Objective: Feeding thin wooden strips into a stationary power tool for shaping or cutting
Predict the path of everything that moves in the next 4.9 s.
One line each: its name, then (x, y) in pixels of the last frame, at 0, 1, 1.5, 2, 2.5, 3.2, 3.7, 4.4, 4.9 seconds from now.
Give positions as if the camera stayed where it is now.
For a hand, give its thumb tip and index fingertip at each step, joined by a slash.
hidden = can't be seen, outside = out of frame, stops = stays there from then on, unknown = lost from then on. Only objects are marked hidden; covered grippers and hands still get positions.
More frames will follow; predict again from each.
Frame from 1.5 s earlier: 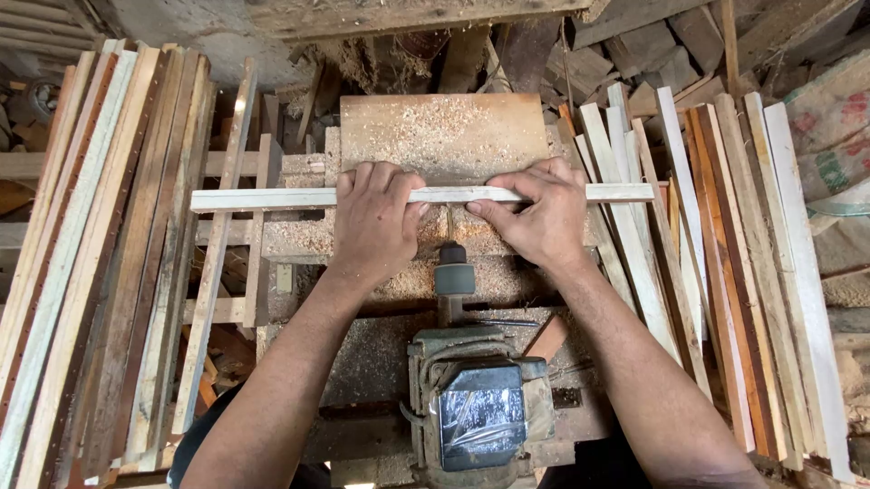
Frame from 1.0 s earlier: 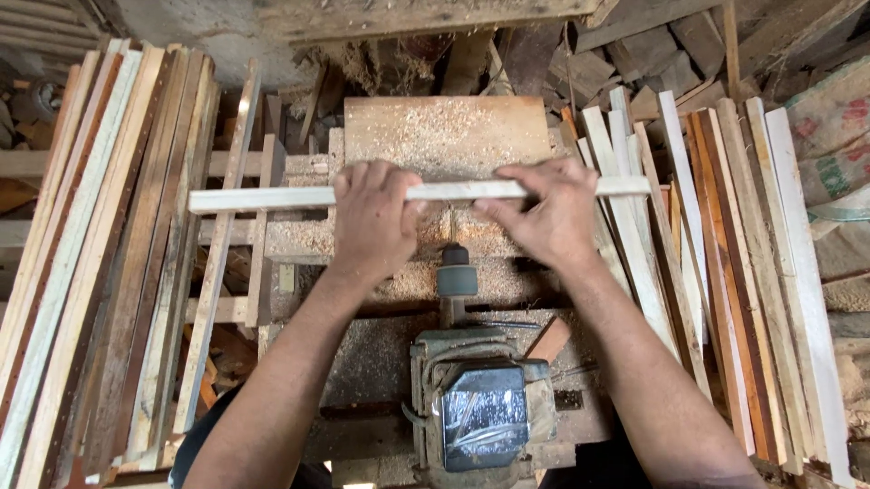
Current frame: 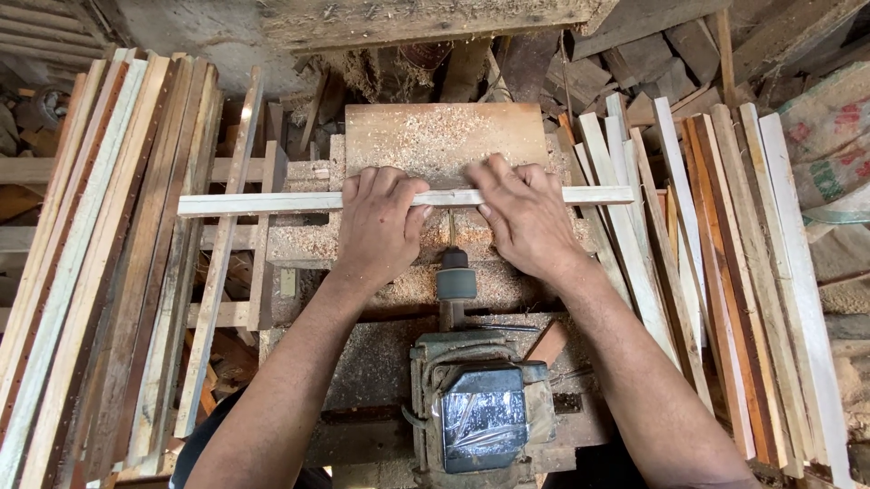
white wooden strip: (406, 200) (406, 202) (396, 199) (381, 201) (381, 205) (360, 202) (359, 204) (342, 200) (335, 206)
right hand: (486, 204)/(465, 174) (481, 206)/(491, 192) (490, 208)/(502, 185) (476, 206)/(493, 189) (477, 210)/(493, 195) (477, 207)/(496, 189) stops

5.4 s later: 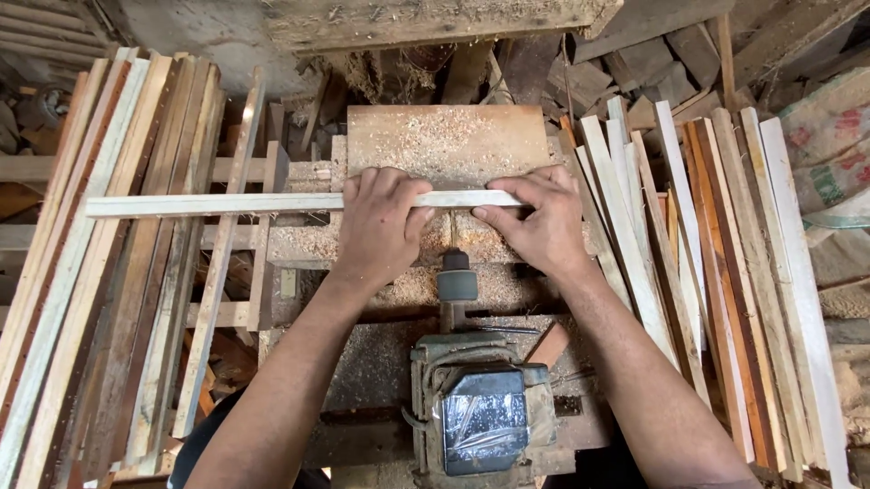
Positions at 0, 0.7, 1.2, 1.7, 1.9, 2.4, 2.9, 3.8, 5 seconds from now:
white wooden strip: (328, 202) (319, 209) (301, 203) (295, 206) (293, 208) (278, 201) (275, 206) (252, 204) (235, 202)
right hand: (480, 209)/(493, 188) (473, 214)/(488, 198) (475, 211)/(488, 189) (474, 210)/(484, 193) (474, 213)/(485, 198) (474, 209)/(483, 191) (476, 209)/(483, 194) (474, 210)/(479, 191) (470, 209)/(469, 190)

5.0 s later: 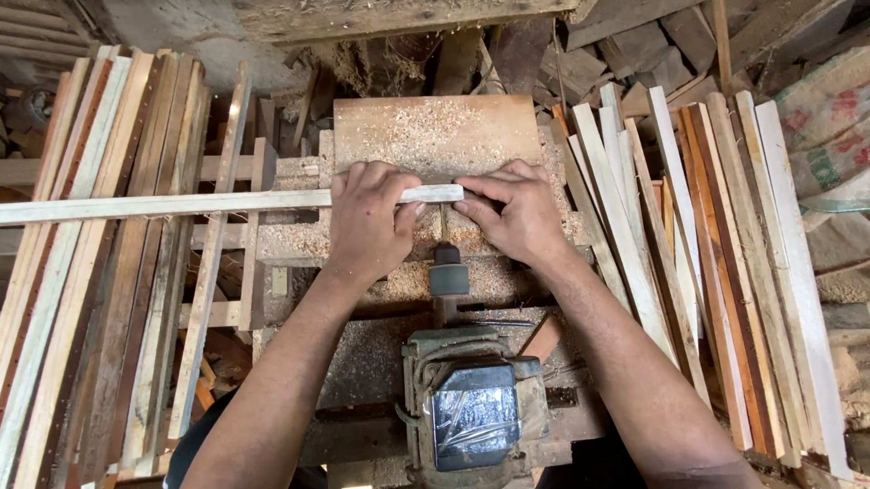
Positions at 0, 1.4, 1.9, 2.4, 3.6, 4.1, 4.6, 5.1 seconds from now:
white wooden strip: (217, 202) (229, 218) (111, 341) outside hidden hidden hidden hidden
pinkish-red wooden strip: (711, 270) (711, 270) (711, 270) (711, 270) (711, 270) (711, 270) (711, 270) (798, 305)
left hand: (419, 201)/(418, 188) (319, 220)/(301, 202) (154, 292)/(135, 256) outside (637, 295)/(636, 249) (699, 337)/(686, 292) (691, 331)/(673, 298) (709, 342)/(690, 305)
right hand: (459, 203)/(457, 184) (463, 195)/(464, 168) (131, 238)/(177, 245) outside/(17, 208) (672, 287)/(672, 285) (701, 313)/(703, 312) (713, 310)/(697, 307) (742, 328)/(741, 325)

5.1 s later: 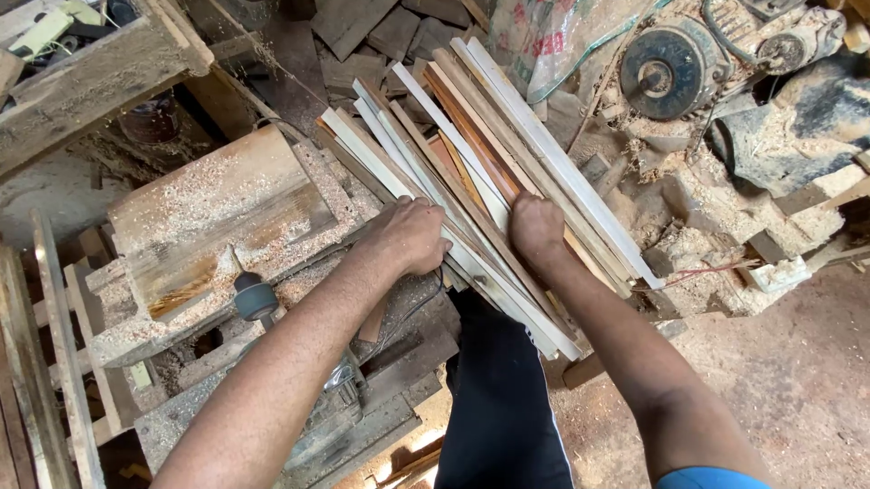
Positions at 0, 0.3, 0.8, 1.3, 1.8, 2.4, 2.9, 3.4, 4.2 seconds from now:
pinkish-red wooden strip: (506, 185) (503, 199) (410, 198) (280, 215) (250, 207) (303, 174) (307, 173) (305, 176) (314, 181)
left hand: (447, 244)/(436, 223) (446, 241)/(436, 222) (392, 187)/(378, 196) (190, 218)/(203, 241) (134, 281)/(122, 267) (189, 257)/(188, 241) stops
right hand: (523, 216)/(525, 214) (516, 213)/(515, 227) (465, 255)/(465, 232) (315, 230)/(301, 202) (253, 223)/(231, 201) (221, 241)/(216, 216) (221, 239)/(223, 217) (216, 239)/(216, 218) (224, 238)/(230, 217)

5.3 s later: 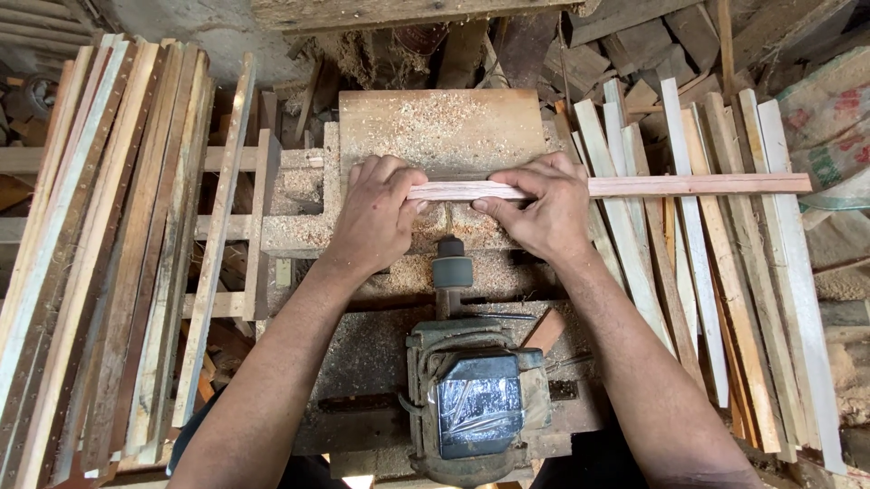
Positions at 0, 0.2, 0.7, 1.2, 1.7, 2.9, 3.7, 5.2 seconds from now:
pinkish-red wooden strip: (600, 186) (599, 187) (586, 187) (585, 186) (579, 185) (564, 186) (549, 182) (534, 189)

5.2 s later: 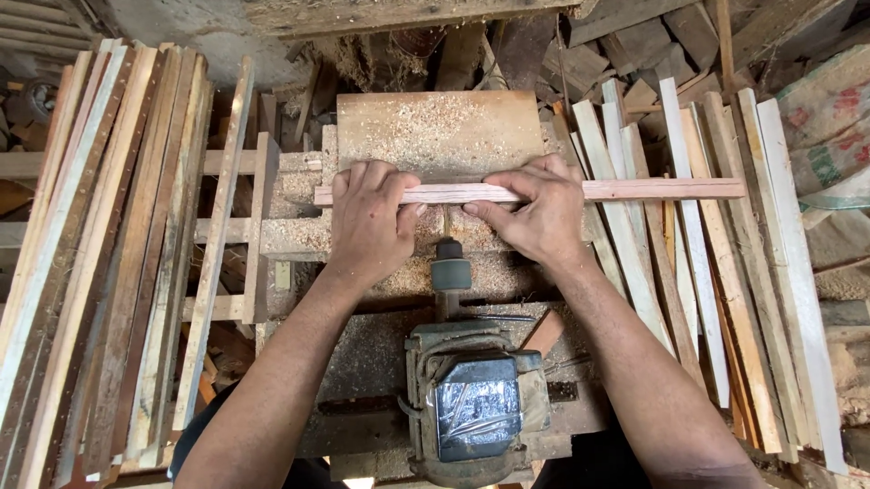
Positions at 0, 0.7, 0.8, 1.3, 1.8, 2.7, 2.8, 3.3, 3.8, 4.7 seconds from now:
pinkish-red wooden strip: (530, 192) (507, 187) (507, 187) (508, 191) (486, 185) (476, 185) (470, 182) (464, 187) (463, 191) (442, 191)

